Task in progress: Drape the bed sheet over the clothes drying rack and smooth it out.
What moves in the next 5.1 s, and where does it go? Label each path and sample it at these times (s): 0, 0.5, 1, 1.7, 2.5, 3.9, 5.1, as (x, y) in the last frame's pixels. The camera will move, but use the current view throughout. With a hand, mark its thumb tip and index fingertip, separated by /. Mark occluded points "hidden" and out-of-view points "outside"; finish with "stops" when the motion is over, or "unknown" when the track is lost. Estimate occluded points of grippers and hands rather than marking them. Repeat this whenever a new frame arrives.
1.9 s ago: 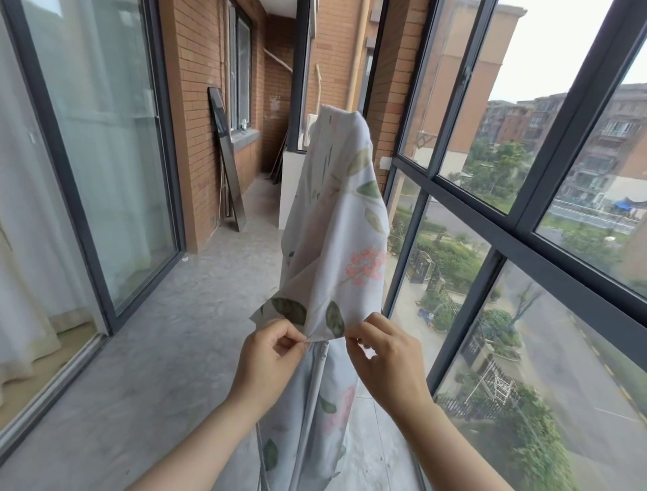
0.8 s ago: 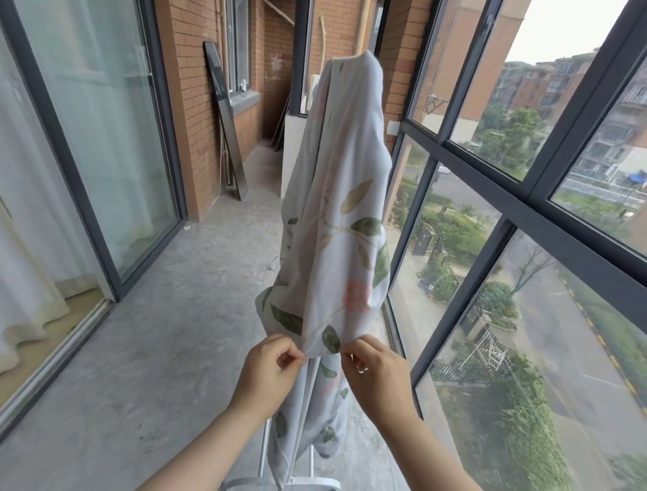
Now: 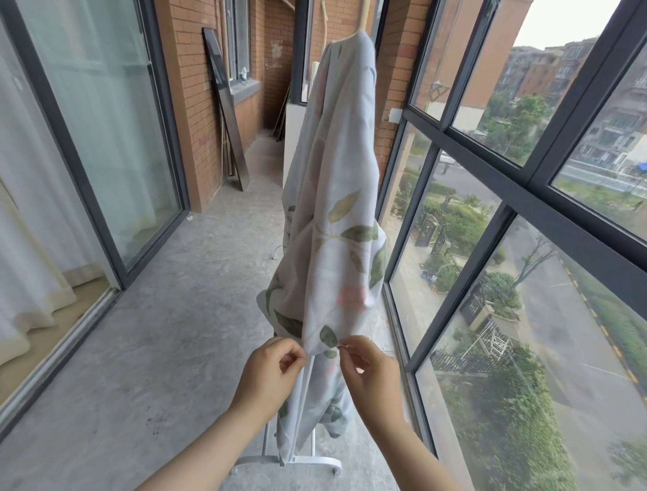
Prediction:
floral bed sheet: (326, 231) (325, 239) (294, 231) (310, 326) (289, 243) (348, 268) (313, 345)
left hand: (301, 361)/(302, 364) (280, 354)/(287, 350) (293, 293)/(298, 295) (417, 239)/(454, 176) (315, 309)/(302, 310) (335, 305)/(322, 307) (382, 300)/(388, 292)
right hand: (343, 351)/(344, 349) (324, 364)/(328, 367) (433, 378)/(439, 371) outside (366, 312)/(338, 275) (441, 414)/(446, 394) (596, 415)/(625, 400)

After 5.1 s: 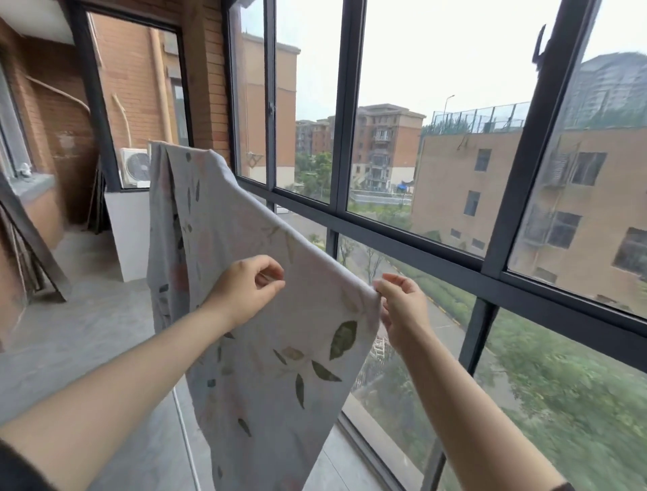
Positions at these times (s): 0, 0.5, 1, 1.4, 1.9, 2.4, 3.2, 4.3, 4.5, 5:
floral bed sheet: (253, 329) (281, 282) (286, 280) (285, 288) (279, 288) (275, 308) (291, 320) (248, 278) (215, 282) (224, 276)
left hand: (281, 283)/(282, 277) (305, 186)/(307, 162) (287, 165)/(289, 170) (284, 177)/(289, 179) (309, 181)/(308, 136) (349, 180)/(356, 183) (353, 175)/(364, 178) (348, 297)/(352, 280) (322, 324)/(323, 315) (254, 362)/(255, 357)
right hand: (371, 287)/(377, 278) (439, 179)/(444, 159) (412, 165)/(431, 134) (399, 194)/(402, 190) (399, 172)/(417, 125) (370, 290)/(425, 271) (441, 370)/(425, 386) (386, 418)/(388, 425) (373, 419)/(373, 427) (324, 401)/(322, 408)

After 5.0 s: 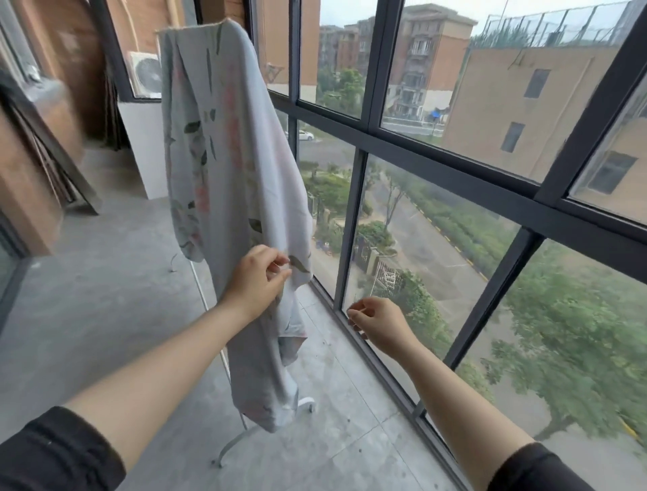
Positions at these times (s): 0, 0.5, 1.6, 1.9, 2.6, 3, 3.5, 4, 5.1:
floral bed sheet: (238, 202) (238, 202) (238, 202) (238, 202) (238, 202) (238, 202) (252, 141) (256, 145) (257, 147)
left hand: (284, 270)/(285, 265) (206, 234)/(206, 230) (123, 107)/(126, 108) (121, 87)/(122, 88) (141, 59)/(145, 60) (153, 39)/(156, 39) (176, 31)/(180, 26) (175, 31)/(176, 29) (173, 30)/(177, 32)
right hand: (353, 312)/(350, 318) (243, 251)/(241, 255) (160, 74)/(157, 74) (141, 55)/(140, 58) (156, 29)/(158, 27) (173, 29)/(185, 23) (188, 36)/(191, 41) (179, 32)/(191, 41) (180, 32)/(191, 40)

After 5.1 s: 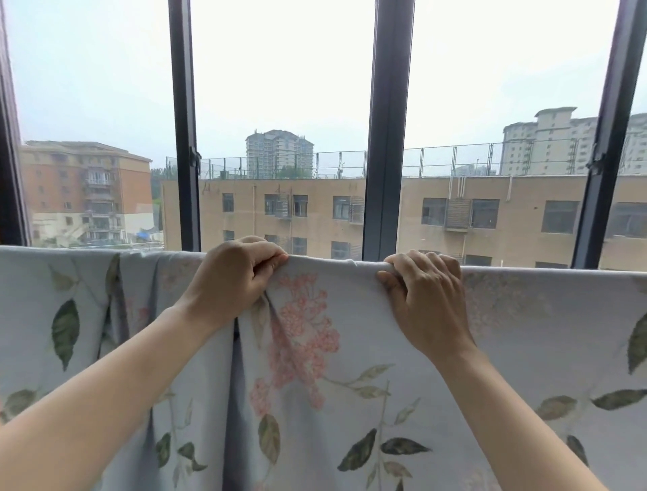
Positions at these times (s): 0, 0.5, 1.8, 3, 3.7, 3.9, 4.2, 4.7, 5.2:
floral bed sheet: (339, 390) (336, 392) (278, 385) (246, 384) (234, 382) (226, 379) (200, 371) (197, 366) (183, 368)
left hand: (279, 258)/(283, 259) (259, 274)/(246, 262) (201, 264)/(206, 251) (184, 262)/(198, 253) (149, 257)/(158, 252) (144, 256)/(154, 253) (112, 251)/(124, 254) (113, 253)/(124, 237) (102, 250)/(110, 250)
right hand: (386, 268)/(393, 275) (378, 271)/(391, 277) (278, 265)/(295, 279) (264, 264)/(278, 271) (219, 263)/(225, 275) (223, 263)/(231, 275) (215, 263)/(223, 273) (219, 262)/(227, 268) (215, 262)/(226, 268)

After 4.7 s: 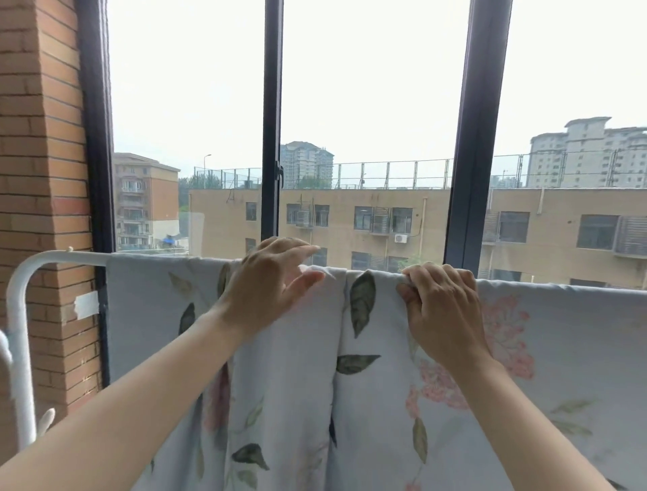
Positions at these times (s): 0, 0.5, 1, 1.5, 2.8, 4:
floral bed sheet: (394, 390) (389, 392) (388, 390) (386, 400) (308, 395) (298, 390)
left hand: (320, 271)/(315, 255) (295, 267)/(297, 267) (284, 263)/(278, 258) (270, 267)/(272, 270) (216, 270)/(223, 259) (171, 259)/(182, 262)
right hand: (406, 283)/(408, 288) (402, 282)/(407, 288) (406, 282)/(410, 290) (401, 282)/(405, 289) (287, 277)/(292, 281) (274, 273)/(294, 282)

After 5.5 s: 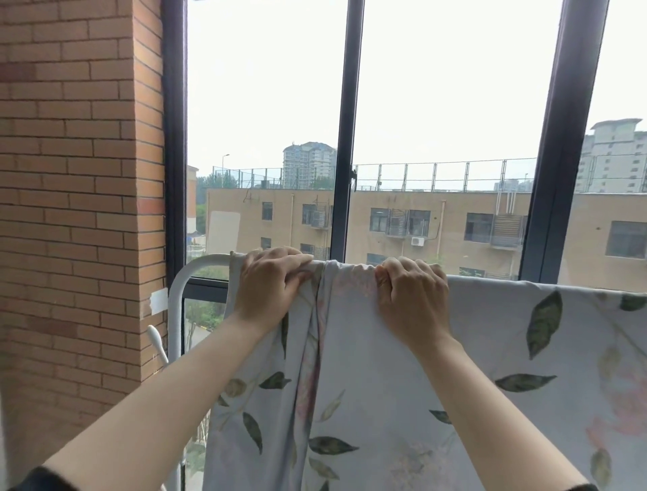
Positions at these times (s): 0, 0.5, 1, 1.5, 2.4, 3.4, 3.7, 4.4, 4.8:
floral bed sheet: (409, 400) (397, 398) (392, 402) (385, 391) (310, 339) (217, 311) (168, 342) (127, 328) (115, 321)
left hand: (308, 271)/(311, 256) (255, 268)/(260, 256) (310, 271)/(308, 271) (282, 264)/(290, 264) (210, 259)/(226, 242) (228, 260)/(234, 259) (215, 254)/(215, 252) (183, 242)/(171, 239) (164, 268)/(164, 270)
right hand: (383, 270)/(386, 285) (379, 268)/(383, 283) (381, 268)/(384, 284) (380, 270)/(383, 284) (252, 259)/(258, 259) (203, 267)/(205, 274) (208, 264)/(209, 271) (169, 250)/(177, 265) (138, 266)/(143, 266)

